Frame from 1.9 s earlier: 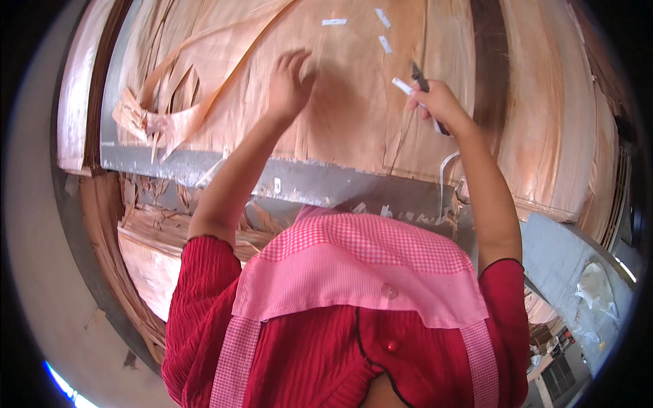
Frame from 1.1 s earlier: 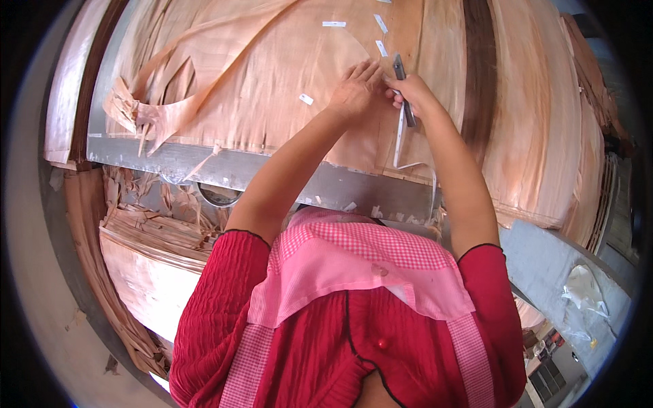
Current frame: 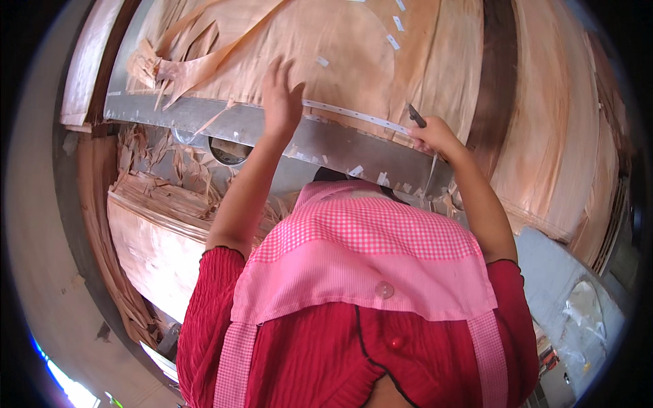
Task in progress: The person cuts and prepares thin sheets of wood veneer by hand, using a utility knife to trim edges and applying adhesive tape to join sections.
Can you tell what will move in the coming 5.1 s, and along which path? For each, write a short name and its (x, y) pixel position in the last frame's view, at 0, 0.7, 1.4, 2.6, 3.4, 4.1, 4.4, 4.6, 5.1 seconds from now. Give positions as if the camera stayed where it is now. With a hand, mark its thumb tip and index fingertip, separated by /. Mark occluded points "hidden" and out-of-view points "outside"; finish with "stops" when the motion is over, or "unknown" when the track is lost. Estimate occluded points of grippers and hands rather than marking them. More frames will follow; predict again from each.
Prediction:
utility knife: (418, 119) (434, 130) (425, 115) (402, 32) (416, 156) (373, 135) (372, 130) (380, 135) (286, 97)
white tape ribbon: (410, 133) (422, 139) (406, 110) (400, 58) (389, 164) (353, 143) (351, 139) (358, 146) (340, 147)
curved veneer offcut: (240, 39) (240, 39) (240, 39) (240, 39) (240, 39) (240, 39) (240, 39) (240, 39) (236, 13)
right hand: (409, 131)/(416, 138) (418, 132)/(419, 140) (412, 119)/(411, 124) (386, 29)/(388, 36) (403, 163)/(402, 162) (361, 146)/(366, 144) (362, 144)/(367, 143) (370, 142)/(376, 139) (268, 103)/(279, 89)

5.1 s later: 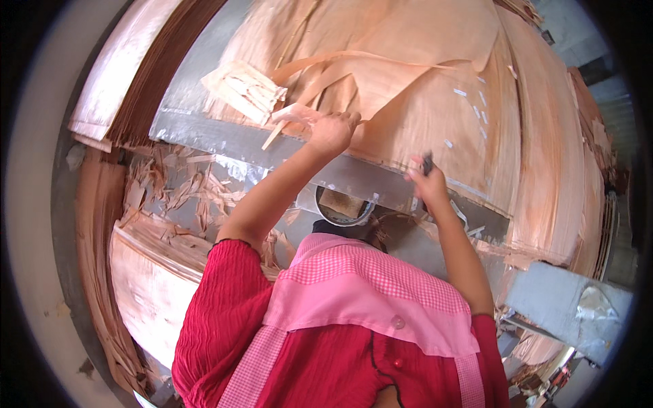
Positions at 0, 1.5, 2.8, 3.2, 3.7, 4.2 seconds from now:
utility knife: (426, 169) (347, 205) (428, 161) (417, 151) (428, 160) (450, 181)
curved veneer offcut: (383, 76) (356, 114) (400, 106) (400, 104) (402, 102) (396, 97)
left hand: (351, 130)/(350, 125) (344, 138)/(356, 126) (416, 141)/(426, 140) (416, 146)/(432, 139) (417, 163)/(433, 133) (416, 166)/(429, 151)
right hand: (411, 172)/(415, 161) (357, 199)/(353, 194) (421, 167)/(419, 168) (411, 165)/(423, 155) (430, 174)/(433, 157) (437, 187)/(447, 182)

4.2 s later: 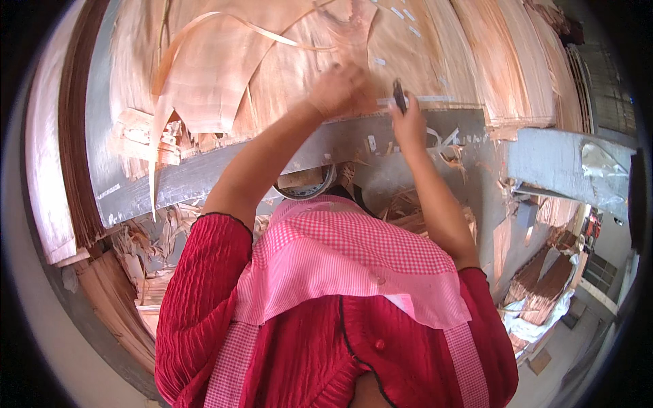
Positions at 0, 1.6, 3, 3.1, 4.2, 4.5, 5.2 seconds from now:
utility knife: (400, 98) (418, 120) (374, 88) (413, 110) (373, 95) (429, 82) (546, 72)
white tape ribbon: (436, 136) (415, 125) (373, 97) (403, 121) (377, 104) (470, 74) (553, 60)
large taped veneer sheet: (406, 43) (406, 43) (406, 43) (406, 43) (406, 43) (406, 43) (423, 26)
curved veneer offcut: (296, 41) (274, 14) stops
left hand: (355, 101)/(362, 78) (353, 114)/(357, 99) (352, 107)/(354, 86) (353, 108)/(353, 91) (374, 125)/(363, 101) (375, 129)/(366, 105) (375, 131)/(372, 115)
right hand: (389, 112)/(397, 100) (422, 129)/(428, 128) (373, 100)/(376, 101) (402, 118)/(401, 120) (376, 109)/(382, 113) (461, 85)/(458, 90) (548, 55)/(540, 48)

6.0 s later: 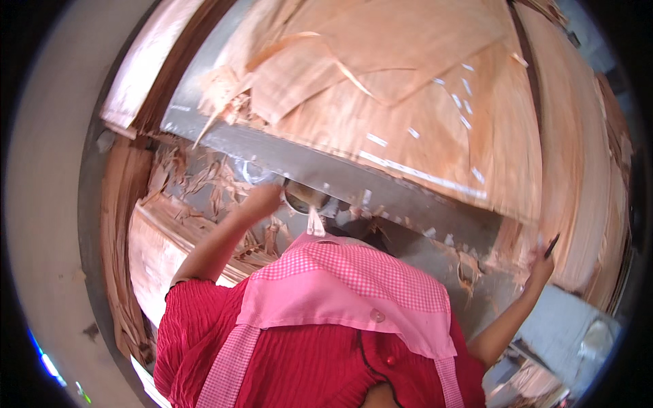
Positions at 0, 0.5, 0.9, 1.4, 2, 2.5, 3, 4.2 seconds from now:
utility knife: (551, 247) (372, 208) (369, 225) (363, 217) (281, 141) (272, 120) (388, 189) (315, 137)
white tape ribbon: (540, 243) (358, 197) (367, 207) (371, 191) (276, 129) (271, 113) (381, 186) hidden
curved veneer offcut: (357, 56) (357, 56) (335, 49) (365, 69) (322, 84) (327, 77) (419, 117) (447, 133)
bundle of short veneer scraps: (225, 94) (225, 94) (225, 94) (225, 94) (199, 120) (182, 127) stops
left hand: (288, 198)/(291, 189) (246, 84)/(242, 72) (276, 74)/(271, 62) (322, 92)/(332, 94) (203, 123)/(209, 117) (241, 75)/(246, 76) (264, 88)/(273, 68) (255, 77)/(255, 53)
right hand: (540, 241)/(537, 243) (358, 204)/(358, 208) (367, 211)/(363, 218) (369, 197)/(366, 201) (272, 137)/(274, 140) (264, 113)/(275, 114) (376, 181)/(385, 191) (307, 141)/(328, 135)

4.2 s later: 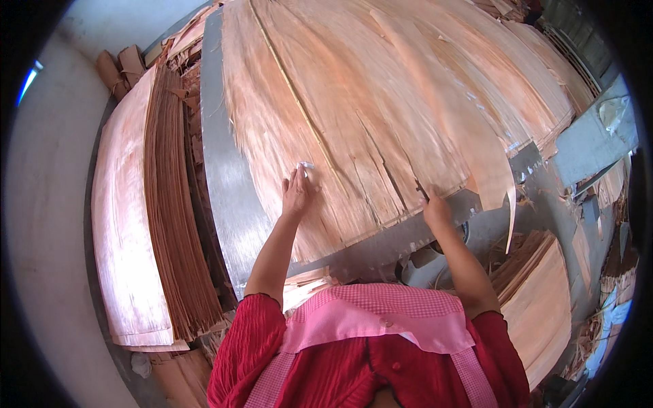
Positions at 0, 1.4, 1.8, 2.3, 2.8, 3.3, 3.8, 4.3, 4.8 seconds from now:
utility knife: (423, 193) (405, 226) (376, 184) (337, 139) (335, 169) (390, 144) (374, 76) (322, 56) (326, 56)
white tape ribbon: hidden (392, 238) (371, 191) (336, 145) (335, 175) (383, 152) (365, 86) (323, 64) (319, 64)
large split veneer sheet: (321, 128) (316, 122) (317, 113) (297, 119) (312, 123) (325, 124) stops
thin bamboo stick: (292, 92) (292, 92) (292, 92) (282, 70) (288, 75) (285, 86) stops
left hand: (316, 188)/(299, 165) (287, 204)/(263, 202) (287, 217)/(287, 216) (272, 199)/(272, 194) (291, 228)/(291, 229) (268, 155)/(263, 146) (331, 72)/(323, 66) (329, 70)/(311, 62) (331, 73)/(310, 64)
right hand: (422, 201)/(431, 184) (398, 230)/(394, 225) (374, 194)/(378, 191) (333, 157)/(340, 150) (333, 183)/(340, 179) (382, 153)/(383, 156) (365, 81)/(368, 84) (319, 64)/(326, 64) (325, 64)/(329, 65)

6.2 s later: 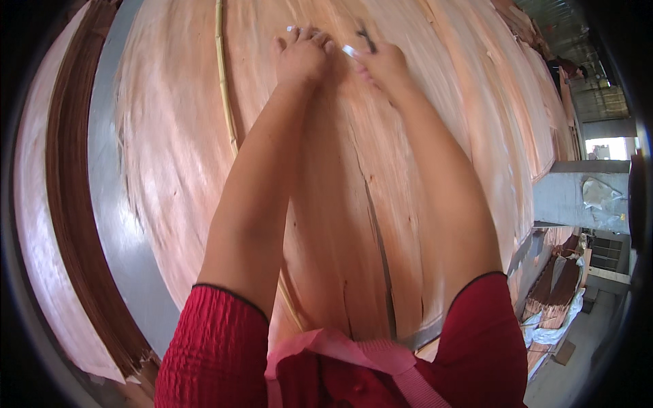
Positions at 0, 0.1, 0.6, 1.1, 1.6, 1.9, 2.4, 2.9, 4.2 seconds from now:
utility knife: (369, 44) (401, 101) (367, 123) (497, 240) (419, 299) (415, 314) (423, 314) (421, 351) (425, 351)
white tape ribbon: (351, 52) (373, 92) (352, 141) hidden hidden hidden hidden (348, 351) (418, 353)
left hand: (324, 42)/(321, 30) (313, 45)/(311, 32) (343, 161)/(336, 130) (304, 201)/(302, 167) (373, 296)/(389, 275) (410, 307)/(425, 289) (398, 323)/(414, 310) (333, 350)/(330, 345) (411, 358)/(407, 348)
right hand: (359, 55)/(365, 60) (376, 92)/(375, 97) (352, 138)/(359, 148) (486, 240)/(492, 231) (413, 302)/(422, 287) (410, 314)/(419, 300) (420, 325)/(420, 316) (419, 352)/(413, 346) (423, 356)/(420, 352)

